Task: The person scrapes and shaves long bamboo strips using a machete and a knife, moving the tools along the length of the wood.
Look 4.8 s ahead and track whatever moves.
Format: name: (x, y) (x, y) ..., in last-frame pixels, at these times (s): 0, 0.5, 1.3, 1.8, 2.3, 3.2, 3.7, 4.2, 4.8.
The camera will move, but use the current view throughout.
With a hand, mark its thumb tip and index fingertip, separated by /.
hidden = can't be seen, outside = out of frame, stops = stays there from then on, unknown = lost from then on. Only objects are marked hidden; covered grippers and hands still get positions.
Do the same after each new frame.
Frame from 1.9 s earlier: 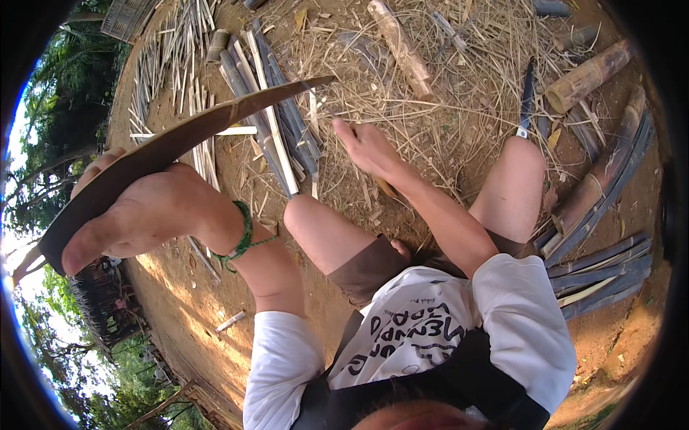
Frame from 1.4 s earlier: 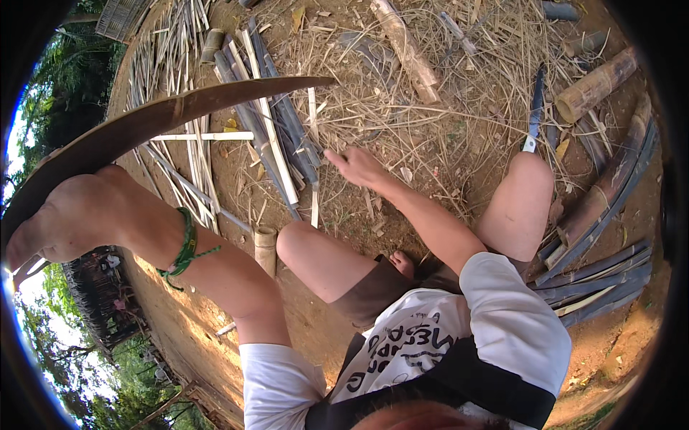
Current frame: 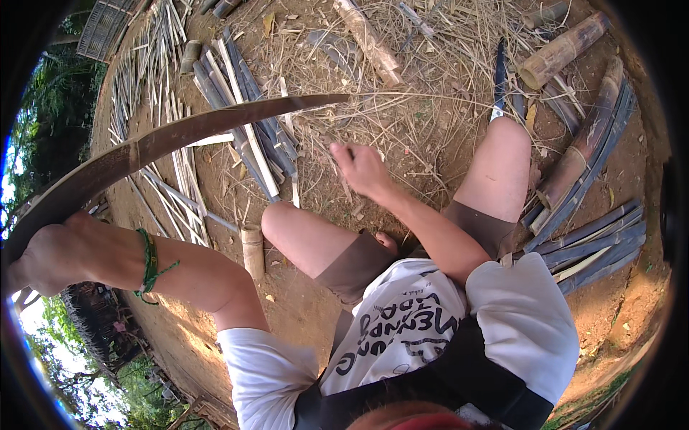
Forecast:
long split bamboo strip, dark outside and pale inside: (183, 131) (174, 122) (160, 110) (163, 113) (169, 111) (168, 106) (167, 113) (173, 112) (174, 112)
machete with wooden handle: (321, 143) (362, 123) (373, 125) (330, 134) (350, 127) (337, 135) (339, 136) (341, 142) (351, 149)
right hand: (339, 140)/(350, 170) (368, 138)/(380, 165) (381, 134)/(386, 161) (341, 147)/(347, 173) (354, 135)/(360, 162) (348, 147)/(355, 176) (347, 151)/(352, 178) (344, 153)/(348, 180) (351, 158)/(357, 180)

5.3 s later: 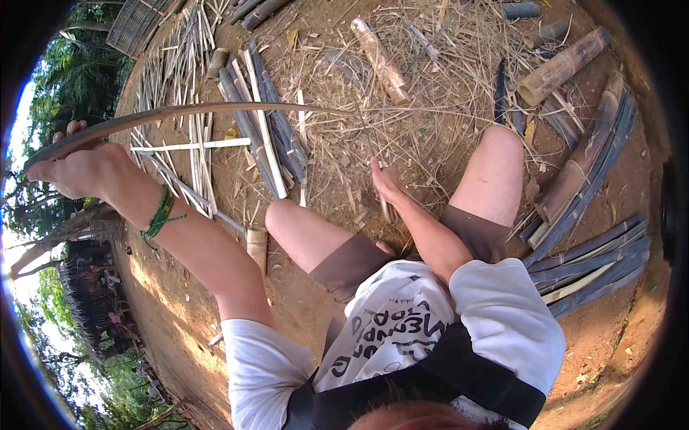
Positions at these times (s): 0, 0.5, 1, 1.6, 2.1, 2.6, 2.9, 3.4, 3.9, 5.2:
long split bamboo strip, dark outside and pale inside: (194, 109) (199, 116) (210, 95) (202, 97) (186, 93) (226, 71) outside (305, 54) (180, 186) (224, 171)
machete with wooden handle: (370, 150) (308, 145) (363, 146) (354, 146) (368, 136) (312, 27) outside outside (338, 133) (269, 157)
left hand: (34, 182)/(55, 145) (30, 165)/(55, 145) (34, 127)/(52, 119) (40, 107)/(44, 122) unknown
right hand: (372, 158)/(373, 182) (321, 152)/(331, 177) (363, 155)/(363, 177) (360, 153)/(365, 174) (364, 142)/(374, 165) (281, 89)/(305, 81) (337, 10)/(361, 26) outside (340, 158)/(349, 180) (318, 181)/(335, 195)

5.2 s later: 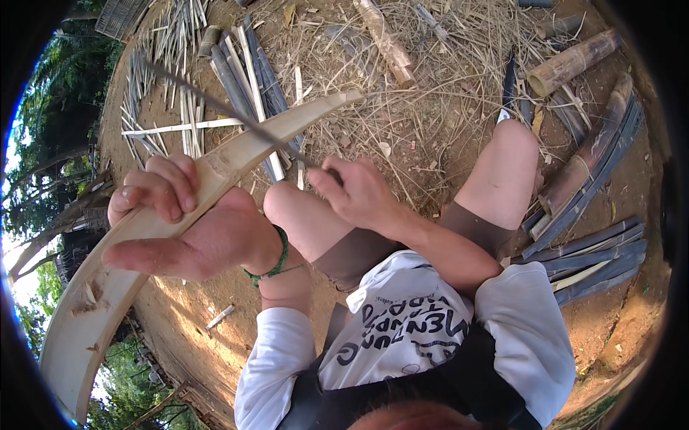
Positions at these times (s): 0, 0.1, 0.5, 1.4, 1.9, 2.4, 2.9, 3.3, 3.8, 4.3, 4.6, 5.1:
long split bamboo strip, dark outside and pale inside: (221, 168) (220, 163) (219, 166) (211, 127) (203, 120) (192, 124) (195, 131) (194, 119) (170, 129) (202, 109) (204, 99) (206, 101)
machete with wooden handle: (269, 139) (264, 142) (268, 134) (315, 132) (378, 130) (381, 139) (342, 130) (371, 137) (372, 135) (287, 112) (354, 125) (367, 130)
left hand: (116, 274)/(134, 189) (107, 269)/(128, 189) (110, 250)/(129, 184) (57, 168)/(92, 154) (57, 162)/(103, 139) (69, 161)/(104, 137) (68, 171)/(98, 144) (69, 155)/(109, 131) (60, 224)/(96, 129) (58, 149)/(84, 115) (61, 133)/(93, 102) (65, 132)/(99, 102)
right hand: (325, 167)/(341, 181) (330, 167)/(343, 179) (331, 156)/(351, 170) (351, 154)/(364, 176) (378, 142)/(387, 164) (386, 143)/(394, 168) (352, 141)/(363, 167) (379, 141)/(385, 162) (379, 138)/(387, 160) (324, 142)/(331, 164) (358, 134)/(370, 163) (373, 138)/(383, 162)

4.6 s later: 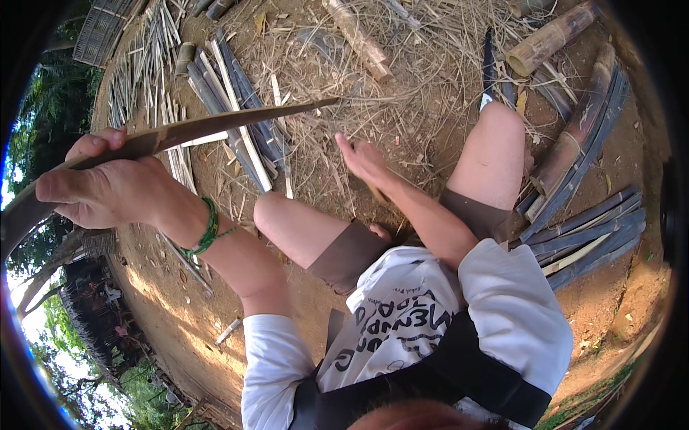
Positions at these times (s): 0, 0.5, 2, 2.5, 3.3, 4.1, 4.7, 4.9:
long split bamboo strip, dark outside and pale inside: (167, 137) (167, 139) (154, 112) (157, 118) (162, 140) (172, 139) (178, 145) (172, 149)
machete with wooden handle: (332, 129) (346, 132) (365, 136) (254, 122) (306, 130) (250, 132) (314, 134) (316, 132)
left hand: (41, 198)/(67, 156) (44, 196)/(72, 156) (46, 128)/(65, 111) (31, 209)/(70, 145) (47, 252)/(82, 186) (45, 242)/(84, 183) (60, 269)/(85, 197) (54, 266)/(81, 206)
right hand: (336, 138)/(353, 165) (353, 140)/(367, 162) (365, 142)/(376, 159) (275, 149)/(290, 170) (322, 156)/(334, 172) (286, 179)/(305, 190) (323, 146)/(334, 171) (324, 141)/(335, 165)

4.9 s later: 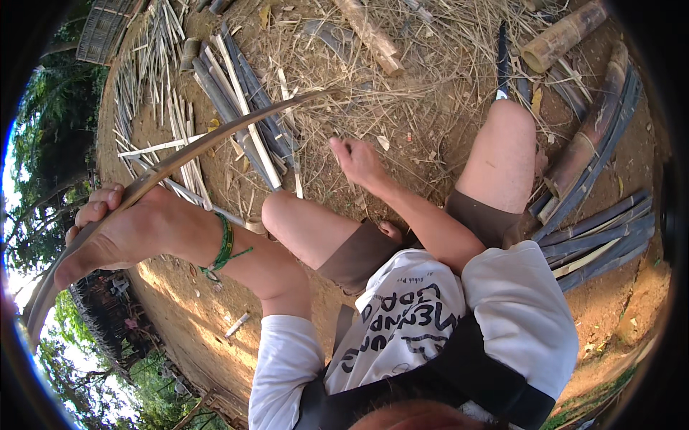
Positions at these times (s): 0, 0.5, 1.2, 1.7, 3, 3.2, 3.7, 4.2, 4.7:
long split bamboo strip, dark outside and pale inside: (172, 163) (174, 142) (175, 129) (177, 135) (157, 135) (153, 137) (150, 130) (154, 125) (157, 119)
machete with wooden handle: (325, 131) (358, 124) (361, 130) (366, 114) (336, 115) (330, 114) stops
left hand: (62, 293)/(84, 226) (56, 264)/(83, 217) (44, 232)/(69, 194) (66, 247)/(73, 198) (62, 230)/(73, 179) (59, 226)/(71, 174) (54, 224)/(69, 167) (49, 222)/(65, 161) (46, 217)/(67, 156)
right hand: (333, 141)/(344, 164) (363, 129)/(371, 150) (365, 136)/(373, 157) (376, 125)/(379, 143) (341, 130)/(345, 152) (342, 126)/(345, 148) (340, 129)/(343, 152) stops

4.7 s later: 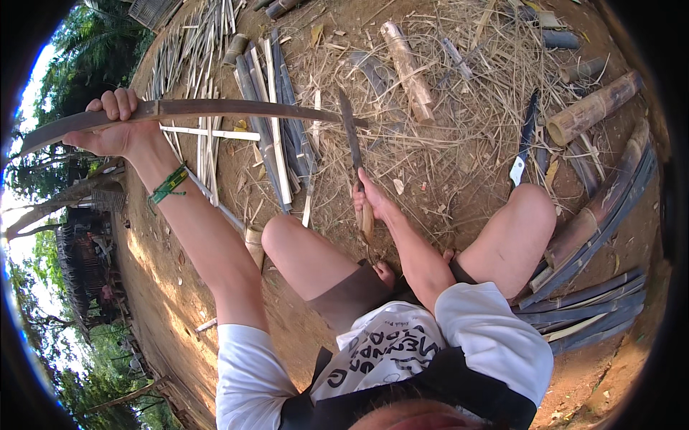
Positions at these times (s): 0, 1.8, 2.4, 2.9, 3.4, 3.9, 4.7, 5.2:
long split bamboo strip, dark outside and pale inside: (199, 107) hidden (585, 178) (579, 321) (579, 321) (579, 321) (579, 321) hidden
machete with wooden handle: (354, 150) (620, 158) (633, 276) (625, 342) (579, 290) (535, 169) (526, 116) (522, 110)
right hand: (361, 169)/(358, 191) (575, 152)/(571, 160) (620, 240)/(615, 243) (611, 335)/(613, 337) (563, 294)/(567, 291) (519, 204)/(538, 182) (519, 139)/(536, 120) (515, 84)/(523, 82)

